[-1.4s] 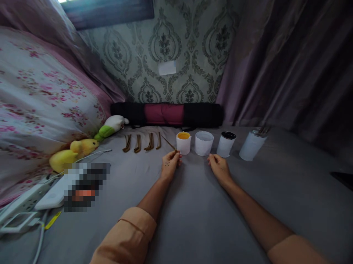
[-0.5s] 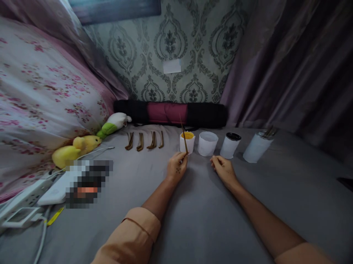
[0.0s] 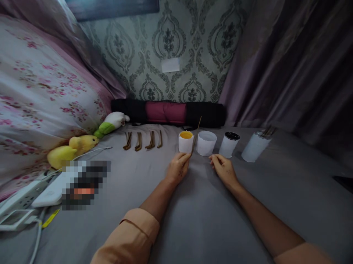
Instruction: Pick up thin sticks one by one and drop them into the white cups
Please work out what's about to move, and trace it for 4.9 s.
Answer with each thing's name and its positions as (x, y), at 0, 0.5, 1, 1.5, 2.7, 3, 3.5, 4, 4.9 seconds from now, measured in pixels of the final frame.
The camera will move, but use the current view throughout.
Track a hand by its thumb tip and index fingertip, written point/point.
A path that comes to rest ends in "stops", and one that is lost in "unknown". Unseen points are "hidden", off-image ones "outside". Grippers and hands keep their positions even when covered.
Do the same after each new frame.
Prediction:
thin gold stick-like utensil: (196, 135) (206, 141) (211, 151) (214, 153) (218, 155) (218, 156) stops
left hand: (189, 160)/(194, 155) (191, 162)/(196, 157) (193, 165)/(197, 161) (194, 165)/(196, 162) (195, 161)/(197, 160) (197, 161)/(200, 164) (201, 166)/(203, 166) (199, 168)/(202, 167) (198, 167)/(200, 166)
right hand: (213, 156)/(209, 159) (208, 159)/(205, 159) (206, 161)/(204, 156) (208, 158)/(204, 157) (213, 156)/(210, 156) (213, 156)/(210, 156) (213, 157)/(210, 159) (216, 156)/(211, 158) (238, 147)/(230, 150)

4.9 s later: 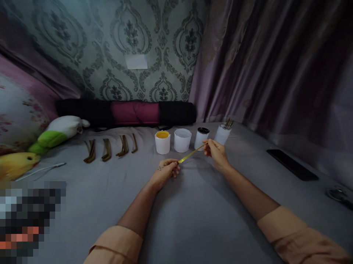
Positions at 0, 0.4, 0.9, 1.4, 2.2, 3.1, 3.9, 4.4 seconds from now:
thin gold stick-like utensil: (194, 152) (194, 152) (195, 152) (207, 148) (245, 124) (243, 111) (233, 116) (231, 119)
right hand: (209, 139)/(204, 142) (210, 139)/(206, 142) (212, 139)/(208, 142) (226, 135)/(223, 138) (276, 108)/(269, 111) (267, 89)/(258, 92) (241, 102)/(237, 105) (237, 108)/(234, 110)

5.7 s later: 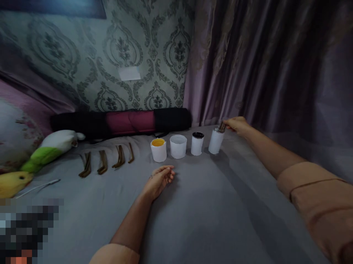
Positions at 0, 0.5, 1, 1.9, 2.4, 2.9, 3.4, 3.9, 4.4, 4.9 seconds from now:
left hand: (172, 168)/(174, 167) (172, 168)/(174, 167) (171, 169)/(174, 167) (171, 168)/(173, 167) (171, 168)/(173, 167) (171, 168)/(173, 168) (172, 169)/(173, 167) (173, 169)/(173, 168) (172, 169)/(173, 167) (160, 168)/(161, 167)
right hand: (222, 122)/(225, 124) (224, 122)/(225, 124) (228, 124)/(228, 124) (241, 123)/(236, 123) (239, 127)/(236, 128) (213, 142)/(213, 144) (196, 151)/(196, 152) (191, 153)/(189, 158) (188, 154)/(186, 161) (187, 155)/(185, 161)

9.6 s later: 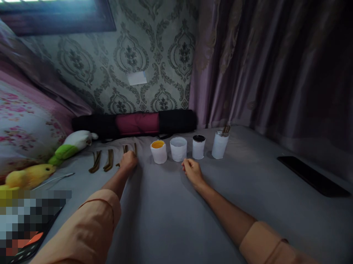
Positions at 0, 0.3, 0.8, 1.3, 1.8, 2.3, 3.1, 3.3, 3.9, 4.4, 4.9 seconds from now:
thin gold stick-like utensil: (136, 150) (136, 150) (136, 150) (137, 150) (139, 152) (141, 153) (141, 156) (140, 157) (139, 155) (147, 148) (163, 148)
left hand: (136, 158)/(136, 158) (135, 158)/(136, 158) (136, 158)/(137, 158) (139, 155)/(139, 155) (142, 156)/(143, 154) (147, 157)/(147, 156) (151, 162)/(152, 161) (151, 164)/(153, 161) (154, 165)/(156, 162) (157, 168)/(162, 163) (161, 171)/(166, 165)

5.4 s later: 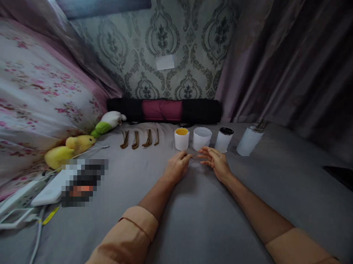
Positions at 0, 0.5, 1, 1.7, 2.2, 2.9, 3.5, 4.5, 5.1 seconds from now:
thin gold stick-like utensil: (204, 147) (209, 146) (205, 151) (212, 148) (211, 148) (210, 151) stops
left hand: (189, 161)/(194, 156) (190, 161)/(194, 158) (189, 161)/(194, 159) (192, 159)/(194, 157) (195, 164)/(197, 160) stops
right hand: (208, 149)/(203, 148) (205, 152)/(202, 147) (205, 151)/(202, 150) (209, 149)/(207, 148) (209, 151)/(206, 149) (208, 152)/(208, 147) (216, 148)/(222, 141) (224, 146)/(232, 140) (232, 142)/(234, 140)

